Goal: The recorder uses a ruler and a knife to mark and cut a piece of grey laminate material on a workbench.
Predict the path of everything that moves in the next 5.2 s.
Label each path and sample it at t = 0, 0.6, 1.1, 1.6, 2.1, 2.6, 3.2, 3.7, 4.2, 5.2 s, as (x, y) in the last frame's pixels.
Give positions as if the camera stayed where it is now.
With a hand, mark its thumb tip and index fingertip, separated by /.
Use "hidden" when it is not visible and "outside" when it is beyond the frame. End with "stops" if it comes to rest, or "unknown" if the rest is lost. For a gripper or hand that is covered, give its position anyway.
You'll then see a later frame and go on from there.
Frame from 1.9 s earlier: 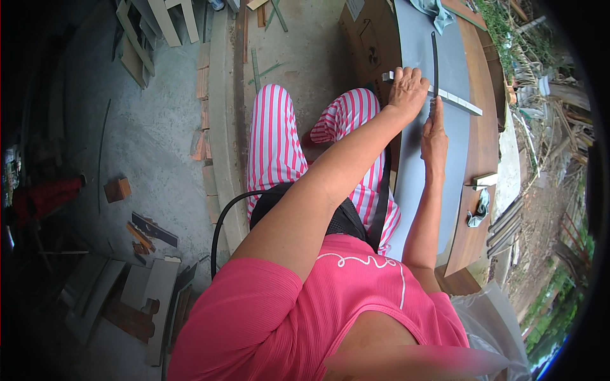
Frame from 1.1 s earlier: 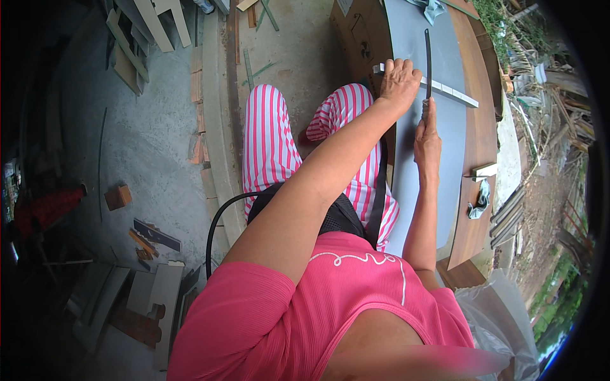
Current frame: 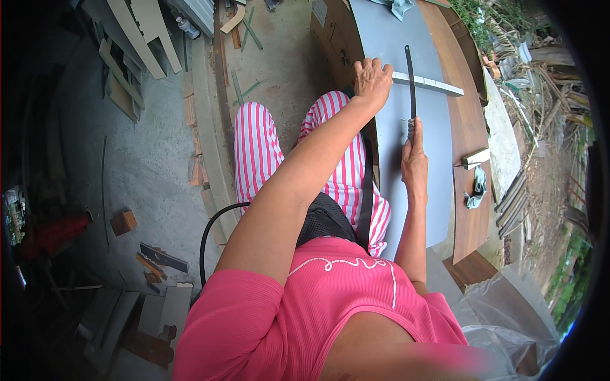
hacksaw blade with wrapped handle: (413, 97) (412, 70) (414, 87) (414, 87) (410, 74) (412, 70) (412, 89) (413, 88) (412, 71) (412, 97)
right hand: (408, 143)/(420, 119) (412, 110)/(420, 89) (414, 129)/(423, 105) (414, 129)/(421, 107) (414, 118)/(421, 96) (413, 111)/(421, 90) (412, 133)/(420, 110) (411, 131)/(420, 109) (412, 111)/(420, 90) (412, 139)/(420, 116)

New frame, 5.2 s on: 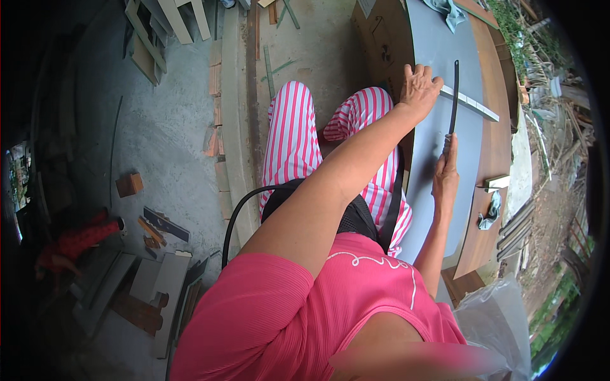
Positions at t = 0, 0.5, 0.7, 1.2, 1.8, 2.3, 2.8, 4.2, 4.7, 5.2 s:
hacksaw blade with wrapped handle: (454, 112) (457, 97) (454, 114) (458, 90) (456, 96) (454, 116) (456, 93) (457, 91) (456, 98) (455, 113)
right hand: (445, 153)/(457, 133) (449, 137)/(460, 117) (443, 157)/(456, 137) (450, 128)/(462, 108) (447, 138)/(458, 117) (444, 158)/(457, 138) (448, 133)/(460, 112) (449, 133)/(460, 112) (447, 140)/(457, 119) (447, 155)/(458, 134)

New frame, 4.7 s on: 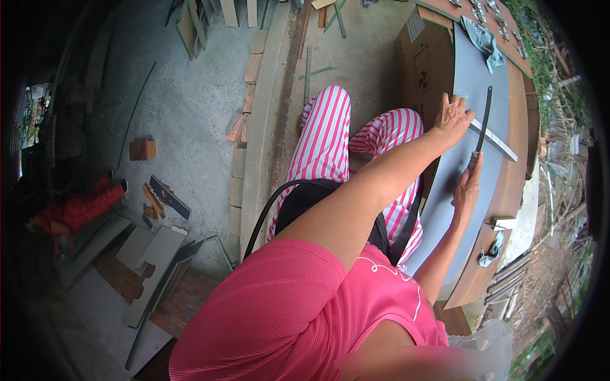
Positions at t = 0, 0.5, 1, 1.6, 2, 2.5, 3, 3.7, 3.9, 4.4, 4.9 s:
hacksaw blade with wrapped handle: (482, 133) (479, 147) (484, 128) (486, 125) (479, 147) (485, 125) (482, 133) (479, 144) (485, 124) (478, 150) (483, 129)
right hand: (467, 171)/(480, 154) (464, 185)/(478, 167) (470, 164)/(483, 147) (473, 159)/(486, 141) (464, 185)/(479, 168) (472, 161)/(485, 144) (467, 173)/(481, 155) (464, 183)/(479, 165) (471, 161)/(485, 143) (461, 191)/(475, 173) (471, 165)/(485, 147)

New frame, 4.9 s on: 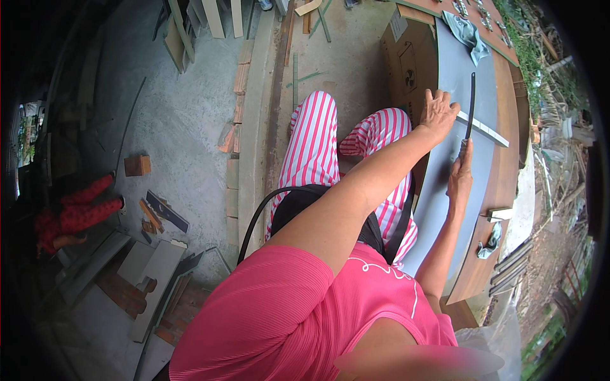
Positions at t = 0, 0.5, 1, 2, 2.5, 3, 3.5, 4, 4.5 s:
hacksaw blade with wrapped handle: (470, 121) (469, 125) (467, 139) (466, 143) (470, 121) (468, 128) (465, 143) (470, 115) (463, 151)
right hand: (461, 158)/(473, 139) (457, 166)/(469, 146) (456, 179)/(470, 160) (452, 184)/(466, 165) (457, 157)/(470, 139) (456, 168)/(468, 149) (452, 184)/(465, 165) (460, 152)/(472, 133) (450, 193)/(463, 173)

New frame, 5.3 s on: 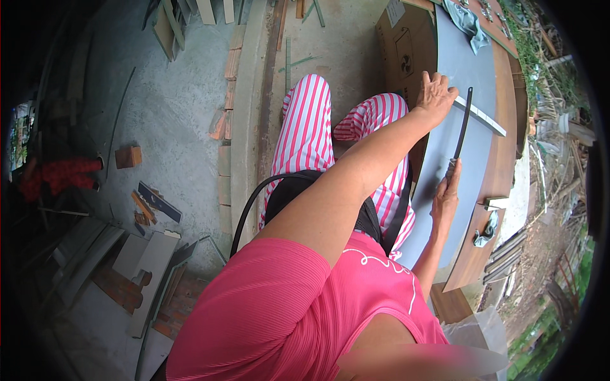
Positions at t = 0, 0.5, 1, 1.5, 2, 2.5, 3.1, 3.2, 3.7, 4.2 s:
hacksaw blade with wrapped handle: (461, 138) (469, 97) (459, 140) (469, 98) (463, 129) (467, 109) (468, 107) (469, 103) (463, 132) (469, 103)
right hand: (447, 181)/(461, 161) (459, 134)/(471, 116) (443, 183)/(458, 164) (457, 136)/(470, 119) (449, 170)/(463, 150) (456, 145)/(469, 126) (457, 144)/(470, 124) (456, 141)/(468, 123) (448, 173)/(462, 154) (457, 140)/(470, 121)

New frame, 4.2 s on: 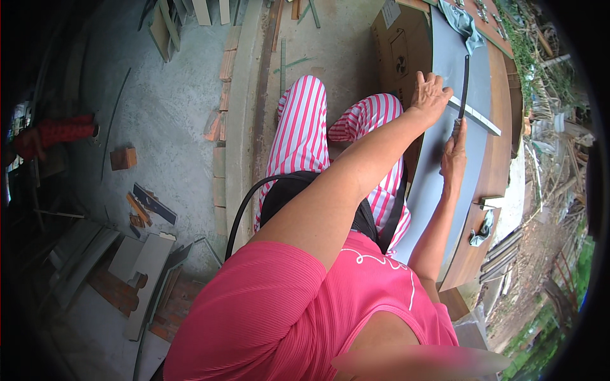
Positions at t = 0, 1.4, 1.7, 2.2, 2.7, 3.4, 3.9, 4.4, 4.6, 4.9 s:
hacksaw blade with wrapped handle: (464, 102) (463, 104) (460, 121) (464, 97) (458, 129) (459, 121) (466, 101) (460, 112) (464, 96) (458, 118)
right hand: (452, 139)/(465, 120) (450, 143)/(463, 124) (446, 160)/(461, 141) (453, 135)/(465, 116) (445, 170)/(459, 150) (447, 163)/(461, 144) (451, 140)/(464, 121) (447, 151)/(460, 132) (452, 135)/(465, 116) (446, 159)/(459, 140)

